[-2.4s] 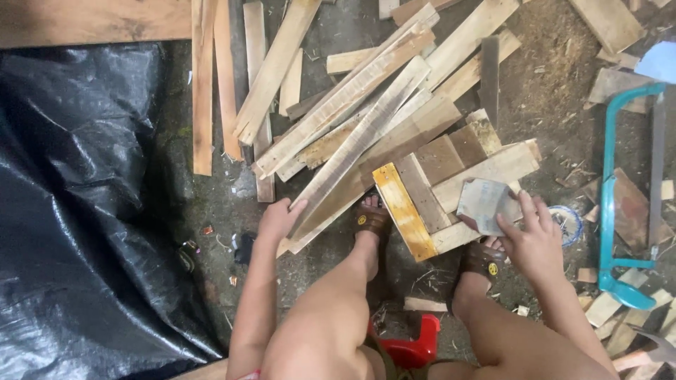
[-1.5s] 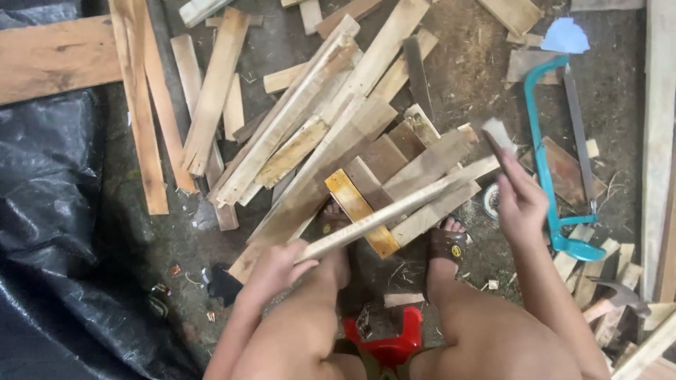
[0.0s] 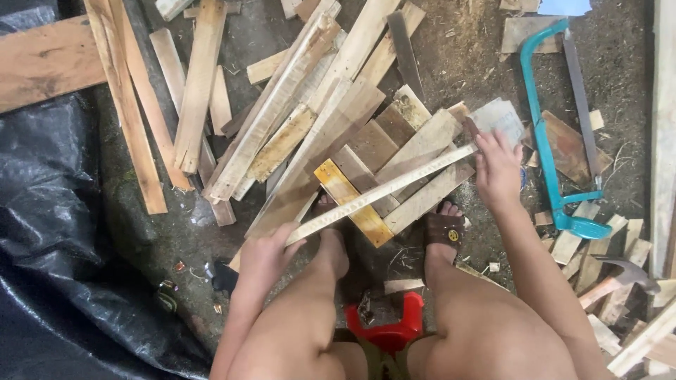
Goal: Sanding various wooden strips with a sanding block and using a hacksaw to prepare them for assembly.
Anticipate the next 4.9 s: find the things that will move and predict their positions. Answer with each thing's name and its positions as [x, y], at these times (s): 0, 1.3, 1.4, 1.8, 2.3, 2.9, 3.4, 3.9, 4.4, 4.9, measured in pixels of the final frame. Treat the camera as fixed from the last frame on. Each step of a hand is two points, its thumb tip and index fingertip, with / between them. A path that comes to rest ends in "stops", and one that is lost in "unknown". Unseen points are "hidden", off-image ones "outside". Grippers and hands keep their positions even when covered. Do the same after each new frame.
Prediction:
grey-backed sandpaper piece: [494, 123] [531, 119] [521, 111] [511, 115] [499, 129] [462, 151] [491, 136] [516, 124] [502, 112] [489, 121]
narrow pale wooden strip: [386, 190] [405, 177] [405, 182] [400, 180] [399, 189] [399, 190] [401, 188] [401, 184] [393, 181] [387, 184]
left hand: [303, 244]/[298, 229] [296, 242]/[301, 226] [298, 239]/[303, 218] [298, 237]/[308, 214] [314, 258]/[301, 232] [310, 257]/[299, 227] [312, 253]/[302, 225] [319, 251]/[297, 237] [304, 241]/[289, 220] [300, 229]/[287, 215]
right hand: [478, 153]/[475, 135] [538, 142]/[539, 118] [528, 140]/[530, 114] [495, 148]/[491, 129] [481, 161]/[476, 147] [465, 180]/[451, 164] [486, 168]/[480, 151] [515, 155]/[515, 133] [499, 143]/[497, 121] [472, 148]/[463, 135]

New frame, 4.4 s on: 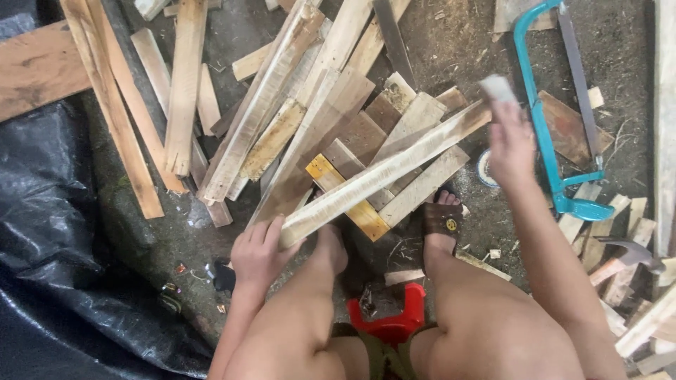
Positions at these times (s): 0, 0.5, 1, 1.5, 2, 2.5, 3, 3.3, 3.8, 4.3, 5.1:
grey-backed sandpaper piece: [497, 95] [484, 105] [455, 118] [369, 161] [408, 150] [512, 114] [519, 126] [515, 130] [511, 131] [515, 131] [518, 135]
narrow pale wooden strip: [386, 172] [380, 175] [373, 177] [384, 178] [389, 184] [344, 179] [235, 110] [231, 110] [223, 112] stops
wide tan wooden plank: [304, 164] [304, 164] [304, 164] [304, 164] [304, 164] [304, 164] [304, 164] [304, 164] [304, 164] [283, 173] [280, 174]
thin whitish wooden slat: [294, 148] [294, 148] [294, 148] [294, 148] [294, 148] [294, 148] [294, 148] [294, 148] [294, 148] [274, 163] [242, 182]
left hand: [297, 237]/[279, 217] [293, 225]/[277, 212] [301, 237]/[273, 226] [301, 238]/[277, 234] [305, 243]/[282, 236] [274, 258]/[257, 254] [214, 198]/[197, 198] [207, 192]/[197, 193] [270, 214]/[254, 215] [281, 225]/[258, 228] [285, 234]/[264, 225]
right hand: [494, 128]/[492, 104] [467, 134]/[457, 120] [448, 147]/[440, 131] [378, 185]/[371, 183] [416, 182]/[404, 174] [522, 132]/[519, 127] [531, 145]/[530, 135] [528, 146]/[529, 133] [525, 146]/[525, 136] [529, 148]/[528, 138] [531, 153]/[530, 140]

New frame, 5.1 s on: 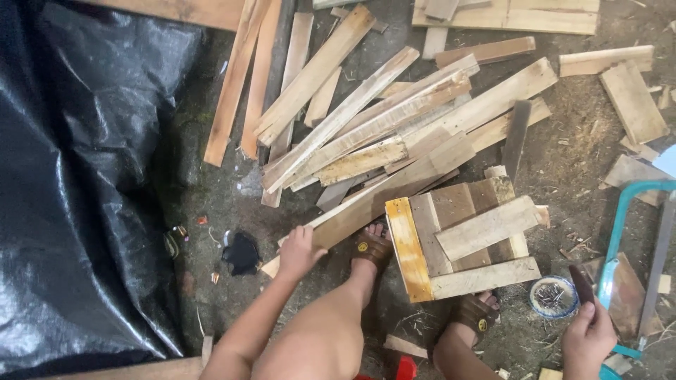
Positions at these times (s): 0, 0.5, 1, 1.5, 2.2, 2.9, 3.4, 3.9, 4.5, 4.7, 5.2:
grey-backed sandpaper piece: [582, 287] [580, 290] [578, 297] [588, 307] [612, 256] [558, 236] [484, 224] [602, 242] [623, 253] [598, 254] [646, 306]
wide tan wooden plank: [370, 203] [376, 212] [391, 204] [468, 195] [517, 243] [536, 253] [634, 284] [636, 285] [673, 292] outside [645, 296]
thin whitish wooden slat: [359, 196] [361, 205] [447, 207] stops
left hand: [322, 250]/[310, 232] [327, 235]/[317, 219] [381, 193]/[378, 187] [397, 178]/[399, 169] [483, 223]/[483, 213] [335, 249]/[337, 201] [393, 281]/[392, 229] [382, 276]/[386, 234] [387, 257]/[387, 245] [392, 256]/[401, 245] [389, 258]/[397, 243]
right hand: [588, 310]/[591, 298] [586, 313]/[590, 299] [585, 320]/[589, 305] [592, 331]/[596, 316] [570, 282]/[580, 265] [533, 260]/[536, 243] [469, 248]/[478, 233] [559, 258]/[560, 244] [590, 283]/[606, 261] [549, 273]/[561, 252] [602, 307]/[608, 292]

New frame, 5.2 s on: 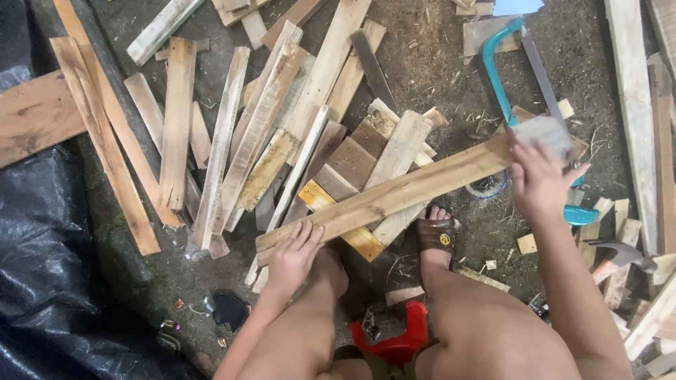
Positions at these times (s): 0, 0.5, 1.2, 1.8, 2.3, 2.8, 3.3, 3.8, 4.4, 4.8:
grey-backed sandpaper piece: [541, 140] [451, 170] [448, 174] [440, 164] [512, 126] [441, 162] [446, 162] [437, 156] [500, 116] [529, 110]
wide tan wooden plank: [412, 190] [415, 186] [412, 188] [404, 189] [398, 183] [398, 184] [392, 184] [401, 178] [416, 174] [403, 177]
left hand: [319, 243]/[318, 227] [324, 246]/[321, 227] [276, 237]/[271, 235] [265, 227]/[261, 228] [262, 232]/[262, 235] [230, 243]/[246, 235] [260, 241]/[261, 233] [258, 239]/[265, 231] [263, 235]/[268, 231] [252, 228]/[261, 227]
right hand: [512, 164]/[510, 148] [439, 203]/[431, 189] [439, 205]/[430, 188] [434, 191]/[423, 176] [484, 156]/[486, 136] [428, 194]/[427, 173] [431, 190]/[427, 172] [425, 188]/[421, 168] [481, 141]/[477, 126] [501, 138]/[507, 121]

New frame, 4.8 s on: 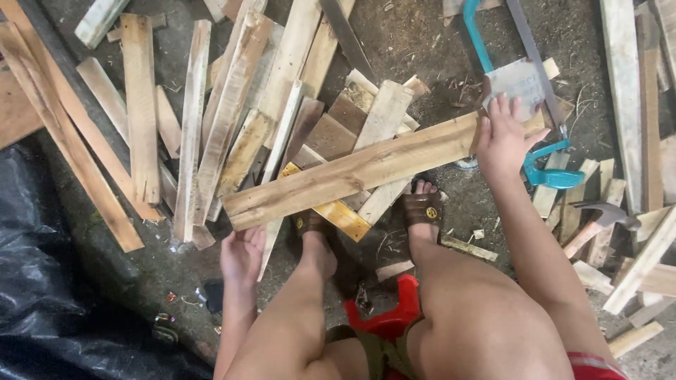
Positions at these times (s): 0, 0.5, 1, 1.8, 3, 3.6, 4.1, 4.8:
grey-backed sandpaper piece: [514, 88] [517, 88] [498, 101] [425, 125] [522, 89] [453, 73] [347, 175] [363, 122]
wide tan wooden plank: [386, 165] [385, 168] [373, 175] [366, 188] [391, 126] [378, 120] [367, 119] [368, 118]
left hand: [231, 230]/[241, 228] [239, 240]/[246, 233] [230, 221]/[235, 219] [253, 255]/[238, 248] [247, 245]/[255, 242] [257, 248]/[264, 246] [264, 247]/[266, 254] [265, 249]/[269, 252]
right hand: [486, 119]/[492, 100] [485, 121]/[495, 98] [471, 131]/[476, 111] [426, 156]/[418, 153] [526, 117]/[536, 84] [466, 108]/[460, 71] [358, 202]/[348, 184] [356, 167]/[340, 146]

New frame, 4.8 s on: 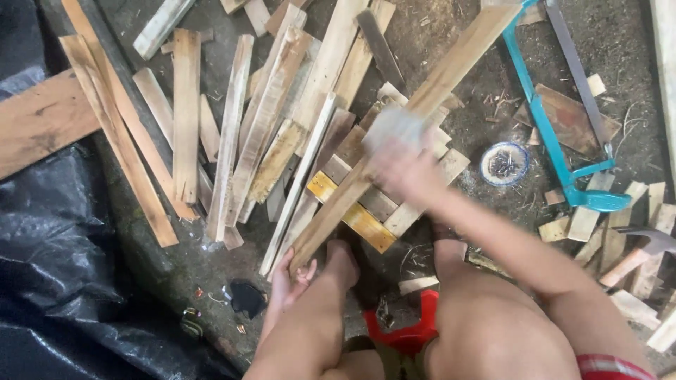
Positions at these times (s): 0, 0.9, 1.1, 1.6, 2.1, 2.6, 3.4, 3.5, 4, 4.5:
grey-backed sandpaper piece: [394, 132] [493, 39] [500, 35] [449, 58] [451, 56] [380, 138] [374, 140] [375, 142] [413, 100] [344, 174]
wide tan wooden plank: [399, 129] [397, 131] [389, 137] [383, 139] [386, 140] [390, 134] [391, 129] [393, 130] [397, 131] [390, 129]
left hand: [293, 250]/[297, 253] [288, 252]/[295, 248] [285, 257]/[292, 255] [267, 255]/[280, 251] [302, 266]/[295, 243] [290, 263]/[289, 241] [293, 265]/[292, 245] stops
right hand: [384, 175]/[370, 154] [458, 90]/[450, 57] [471, 77]/[470, 54] [426, 106]/[424, 76] [424, 106]/[423, 77] [382, 181]/[370, 171] [372, 200]/[359, 162] [381, 194]/[364, 163] [413, 138]/[402, 122] [359, 190]/[344, 190]

